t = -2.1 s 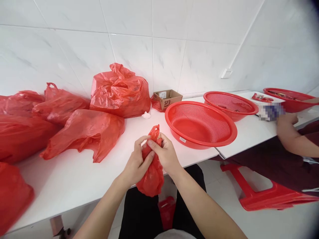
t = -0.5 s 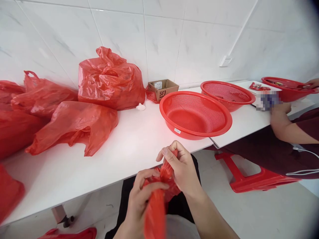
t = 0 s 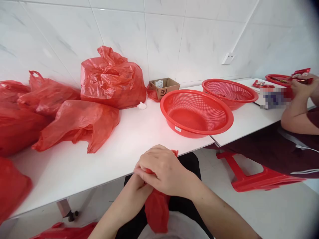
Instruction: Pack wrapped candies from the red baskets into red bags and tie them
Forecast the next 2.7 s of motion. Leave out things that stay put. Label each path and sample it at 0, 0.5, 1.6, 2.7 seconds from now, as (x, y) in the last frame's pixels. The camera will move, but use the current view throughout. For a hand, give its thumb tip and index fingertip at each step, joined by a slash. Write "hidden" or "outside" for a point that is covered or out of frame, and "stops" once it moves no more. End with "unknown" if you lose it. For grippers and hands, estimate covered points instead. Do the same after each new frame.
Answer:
small red plastic bag: (158, 202) (153, 195) (143, 170) (146, 183)
left hand: (156, 179)/(153, 188) (149, 169)/(143, 192) (139, 151)/(135, 150) (144, 157)/(144, 154)
right hand: (138, 167)/(150, 173) (149, 171)/(143, 149) (144, 156)/(143, 155) (155, 153)/(150, 150)

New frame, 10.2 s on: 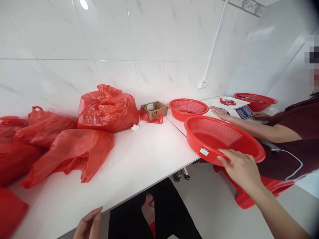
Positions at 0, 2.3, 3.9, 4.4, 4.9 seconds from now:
small red plastic bag: (67, 151) (67, 151) hidden (112, 190) (137, 177)
loose open red plastic bag: hidden hidden (88, 154) (80, 165) (80, 165)
red plastic basket: (223, 139) (211, 115) stops
red plastic basket: (188, 109) (176, 126) stops
right hand: (221, 155)/(218, 151) (182, 143)/(179, 139) (102, 156)/(94, 152) (122, 176)/(119, 166) (149, 153)/(147, 147)

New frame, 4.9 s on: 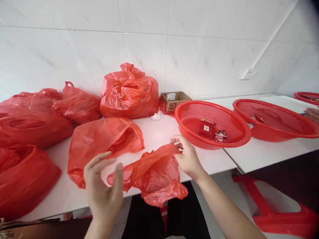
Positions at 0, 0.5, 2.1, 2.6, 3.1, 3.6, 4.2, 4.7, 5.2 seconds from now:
small red plastic bag: (156, 174) (164, 161) (174, 168) (182, 189) (178, 177) (164, 166) (166, 164) (166, 164) (169, 165)
handful of red wrapped candies: (207, 130) (207, 130) hidden (207, 130) (185, 142) (172, 157) stops
handful of red and white wrapped candies: (220, 136) (220, 136) (220, 136) (220, 136) (220, 136) (220, 136) (222, 137) (220, 135) (210, 134)
left hand: (124, 165)/(117, 159) (137, 160)/(136, 145) (150, 160)/(152, 152) (155, 174)/(157, 164) (157, 167)/(157, 156) (151, 163)/(145, 147) (141, 173)/(136, 159) (146, 178)/(141, 163) (146, 174)/(142, 161)
right hand: (172, 150)/(170, 142) (184, 152)/(178, 145) (202, 132)/(197, 130) (203, 127)/(203, 124) (192, 148)/(181, 144) (180, 161)/(168, 153) (218, 138)/(211, 127) (220, 139)/(217, 136) (209, 139)/(207, 137)

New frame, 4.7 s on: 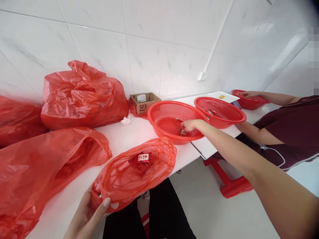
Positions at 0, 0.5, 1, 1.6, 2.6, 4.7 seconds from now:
small red plastic bag: (135, 173) (135, 174) (130, 176) (134, 180) (133, 178) (106, 189)
handful of red wrapped candies: (142, 161) (142, 161) (142, 161) (142, 161) (142, 161) (125, 179)
handful of red and white wrapped candies: (186, 131) (178, 131) (137, 166) (127, 182) (127, 182) (109, 190)
single wrapped candy: (179, 119) (179, 119) (179, 119) hidden (162, 134) hidden
left hand: (111, 197)/(106, 179) (108, 193)/(106, 177) (106, 188)/(110, 172) (94, 198)/(97, 184) (97, 197)/(96, 188) unknown
right hand: (186, 135)/(184, 132) (177, 136)/(175, 135) (137, 162)/(137, 164) (155, 117)/(152, 117) (167, 144)/(157, 143) (159, 147)/(153, 139)

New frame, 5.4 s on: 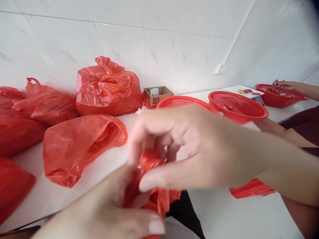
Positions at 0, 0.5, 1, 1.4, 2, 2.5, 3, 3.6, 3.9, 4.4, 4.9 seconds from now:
small red plastic bag: (152, 189) (148, 190) (159, 198) (158, 196) (164, 171) (156, 167) (148, 162) (145, 167) (146, 164) (151, 163) (145, 166)
right hand: (142, 179)/(133, 168) (164, 201)/(168, 202) (165, 169)/(155, 165) (162, 187)/(154, 186) (194, 137)/(192, 147) (161, 144)/(154, 136) (165, 134)/(160, 132) (151, 149)/(147, 151) (154, 145)/(153, 152) (171, 128)/(175, 140) (134, 157)/(149, 121)

